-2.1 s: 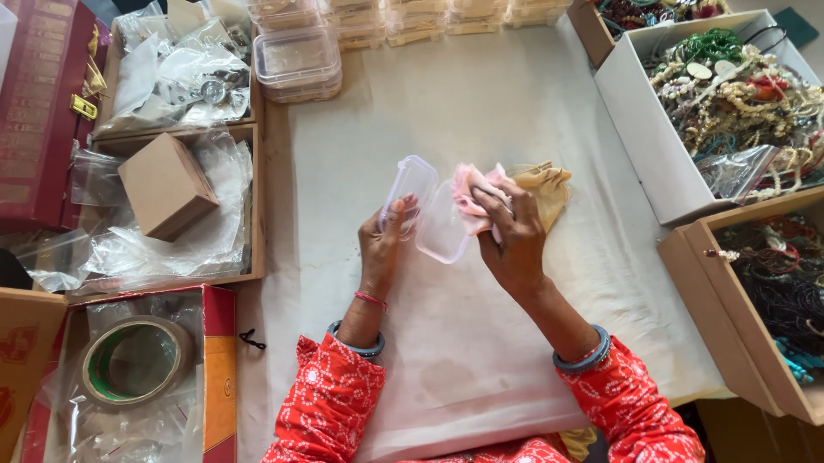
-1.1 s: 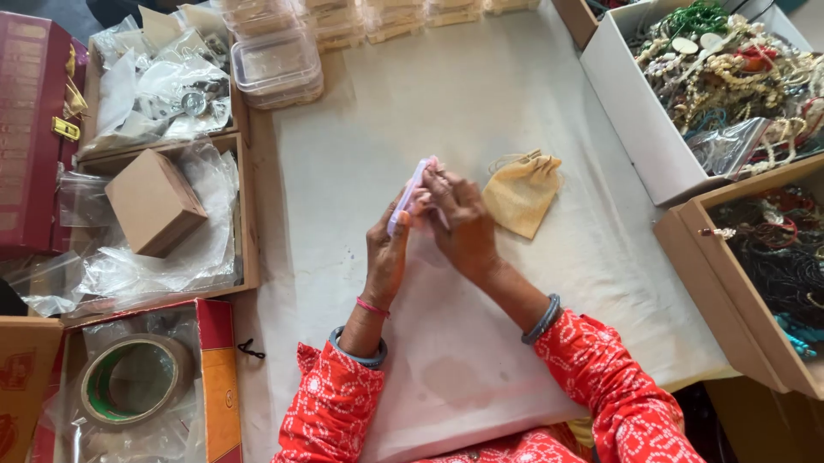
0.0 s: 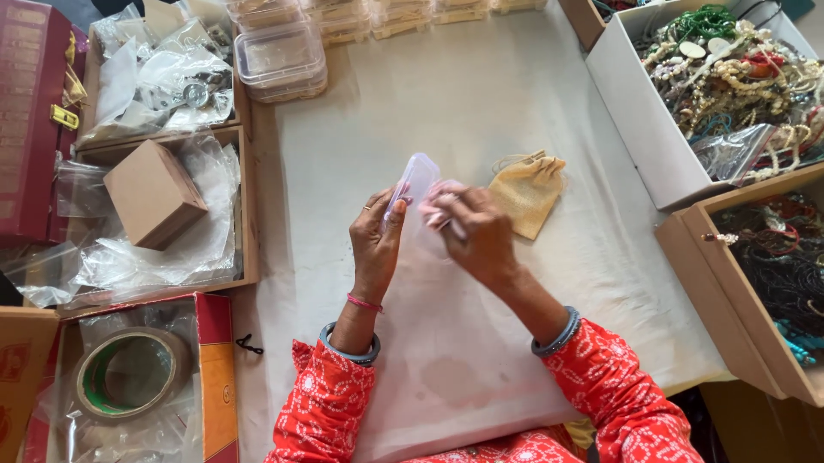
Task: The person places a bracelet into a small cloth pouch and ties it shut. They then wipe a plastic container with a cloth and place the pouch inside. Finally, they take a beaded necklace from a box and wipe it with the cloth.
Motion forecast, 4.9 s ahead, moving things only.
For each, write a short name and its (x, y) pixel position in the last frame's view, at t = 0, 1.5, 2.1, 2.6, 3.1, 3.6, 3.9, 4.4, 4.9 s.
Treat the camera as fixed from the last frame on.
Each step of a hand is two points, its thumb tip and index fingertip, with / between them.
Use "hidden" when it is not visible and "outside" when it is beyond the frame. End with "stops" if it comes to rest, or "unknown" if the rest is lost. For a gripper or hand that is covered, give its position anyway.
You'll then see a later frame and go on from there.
clear plastic hinged container: (415, 203) (420, 206) (412, 204) (423, 211) (415, 206) (414, 187) (416, 167) stops
pink wiping cloth: (440, 206) (427, 253) (420, 253) (460, 210) (432, 255) (622, 212) (654, 211) stops
left hand: (397, 201)/(405, 183) (409, 200)/(415, 187) (403, 202)/(412, 196) (413, 211)/(418, 204) (399, 210)/(408, 192) (393, 171)/(407, 171) (403, 162)/(357, 136) (517, 236)/(520, 202) (505, 231)/(509, 202)
right hand: (433, 224)/(429, 205) (412, 271)/(407, 263) (411, 270)/(403, 257) (436, 231)/(433, 204) (416, 271)/(413, 261) (604, 226)/(614, 204) (573, 192)/(584, 161) (520, 201)/(527, 168) (682, 144)/(674, 128)

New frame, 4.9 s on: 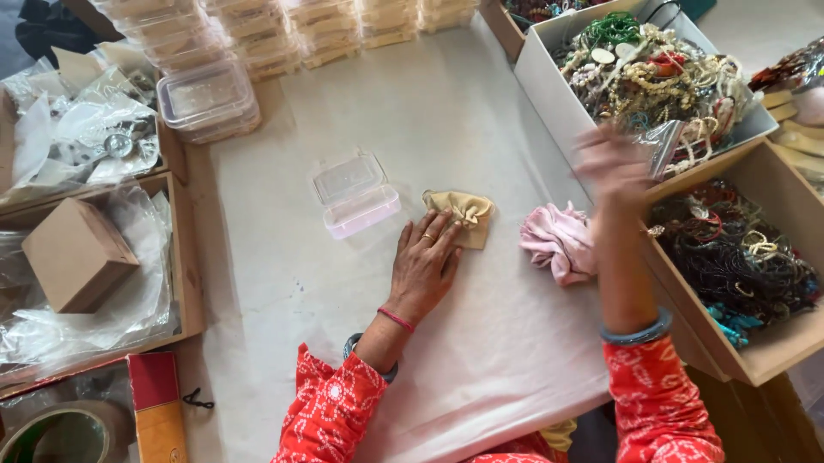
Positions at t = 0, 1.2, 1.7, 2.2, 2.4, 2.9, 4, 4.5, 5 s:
beige drawstring pouch: (461, 216) (448, 229) (455, 238) (459, 244) (460, 244) (463, 239) (461, 238) (473, 202) (363, 223)
left hand: (456, 249)/(457, 220) (444, 232)/(416, 201) (463, 244)/(435, 207) (463, 247)/(448, 214) (451, 233)/(445, 219) (474, 259)/(477, 238) (456, 244)/(442, 218) (381, 221)/(356, 193) (357, 254)/(338, 222)
right hand: (610, 151)/(602, 135) (493, 244)/(496, 246) (484, 233)/(474, 221) (474, 237)/(470, 215) (476, 240)/(469, 229) (487, 225)/(481, 214) (470, 239)/(471, 206) (501, 200)/(500, 180) (377, 212)/(372, 196)

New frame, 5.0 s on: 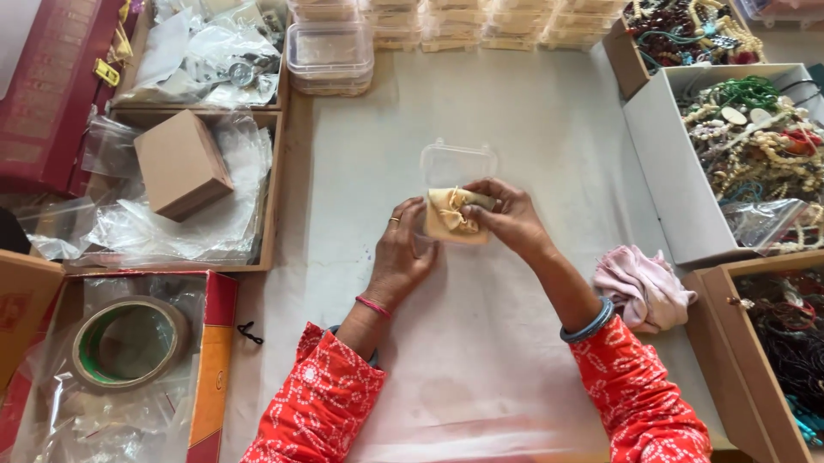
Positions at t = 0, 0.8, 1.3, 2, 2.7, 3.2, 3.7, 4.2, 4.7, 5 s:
clear plastic hinged container: (457, 195) (456, 196) (456, 198) (454, 221) (452, 220) (452, 221) (456, 221) (454, 225) (458, 228) (456, 221)
beige drawstring pouch: (456, 213) (449, 224) (457, 226) (461, 230) (452, 223) (451, 222) (456, 223) (456, 227) (459, 230) (456, 223)
left hand: (433, 242)/(424, 206) (444, 243)/(435, 218) (446, 243)/(449, 217) (450, 245)/(452, 215) (419, 227)/(426, 202) (429, 246)/(431, 206) stops
right hand: (465, 207)/(461, 190) (465, 229)/(461, 213) (482, 228)/(476, 211) (514, 194)/(493, 199) (476, 237)/(476, 222) (480, 236)/(478, 224) (473, 250)/(477, 213) (472, 257)/(476, 215) (560, 203)/(547, 199) (478, 235)/(491, 218)

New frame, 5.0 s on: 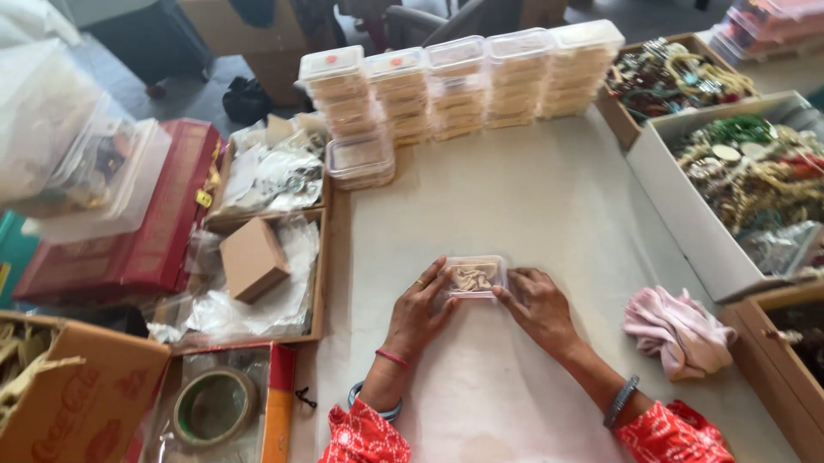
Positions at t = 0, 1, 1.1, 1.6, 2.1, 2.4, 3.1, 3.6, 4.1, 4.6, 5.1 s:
clear plastic hinged container: (475, 277) (428, 43) (424, 42) (413, 51) hidden hidden hidden (401, 52) (411, 61) (439, 263) (441, 267)
beige drawstring pouch: (474, 278) hidden hidden hidden hidden hidden hidden hidden hidden (440, 264) (442, 268)
left hand: (454, 298)/(448, 267) (435, 281)/(435, 267) (435, 280)/(435, 269) (431, 281)/(430, 274) (431, 277)/(431, 267) (442, 284)/(442, 274) (430, 286)/(429, 274) (425, 283)/(425, 275) (430, 290)/(430, 277) (421, 266)/(410, 244) (423, 268)/(417, 246)
right hand: (496, 288)/(508, 271) (456, 38)/(459, 40) (452, 33)/(453, 37) (439, 32)/(442, 39) (463, 49)/(463, 53) (546, 261)/(540, 247) (535, 237)/(533, 207) (423, 85)/(450, 42) (423, 83)/(429, 39) (457, 292)/(465, 236) (472, 273)/(473, 242)

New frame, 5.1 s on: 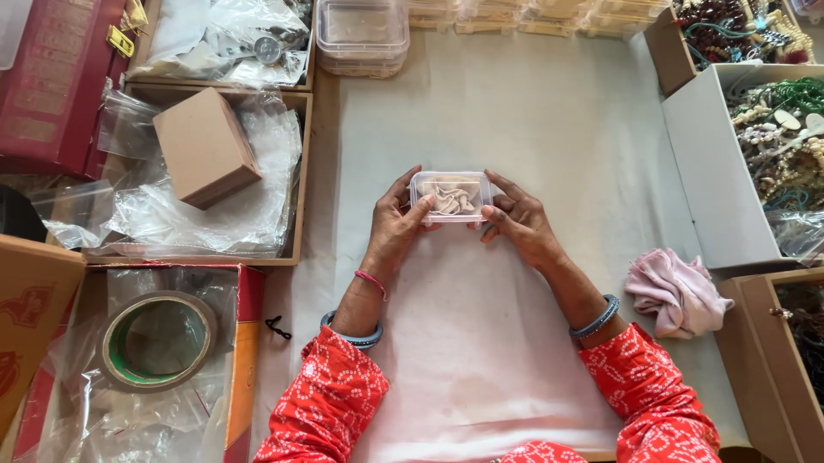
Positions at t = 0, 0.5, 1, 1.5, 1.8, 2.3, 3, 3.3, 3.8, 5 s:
clear plastic hinged container: (451, 197) (452, 200) (450, 200) (448, 201) (444, 199) (444, 200) (449, 201) (449, 202) (447, 202) outside
left hand: (431, 197)/(422, 167) (430, 197)/(421, 166) (430, 197)/(419, 167) (428, 196)/(417, 168) (423, 194)/(413, 168) (425, 198)/(415, 164) (468, 238)/(448, 182) (465, 237)/(444, 185) (463, 231)/(442, 185) (428, 202)/(420, 180)
right hand: (487, 209)/(488, 172) (471, 232)/(478, 176) (468, 234)/(477, 180) (464, 233)/(475, 184) (468, 239)/(477, 180) (479, 215)/(487, 170) (474, 215)/(478, 177) (472, 218)/(476, 178) (471, 216)/(473, 178) outside

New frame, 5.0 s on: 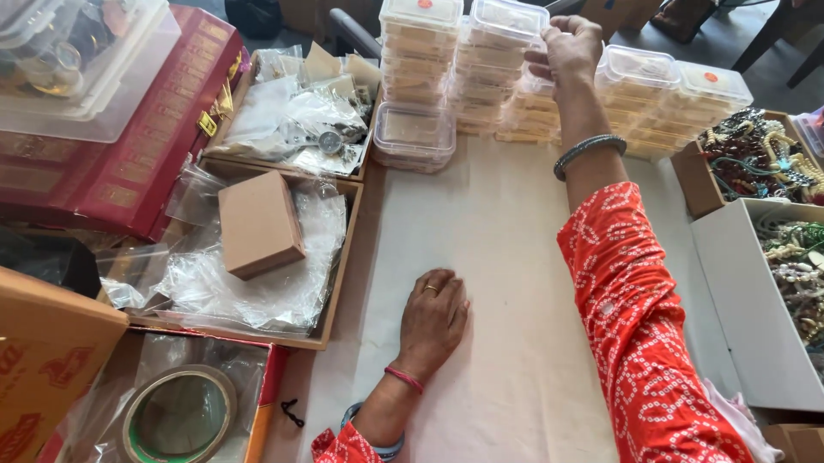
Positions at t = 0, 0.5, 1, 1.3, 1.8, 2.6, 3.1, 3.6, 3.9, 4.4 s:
pink wiping cloth: (742, 422) (742, 422) (742, 422) (717, 416) (690, 399) (633, 386) stops
maroon and white beaded necklace: outside outside outside outside outside (799, 438) outside outside outside outside
left hand: (464, 302)/(457, 279) (462, 301)/(459, 286) (459, 298)/(456, 280) (456, 305)/(455, 282) (452, 306)/(453, 283) stops
right hand: (546, 26)/(545, 21) (560, 15)/(558, 14) (712, 358)/(716, 343) (678, 421)/(704, 388) (676, 451)/(705, 407) (813, 451)/(813, 439) outside outside outside outside

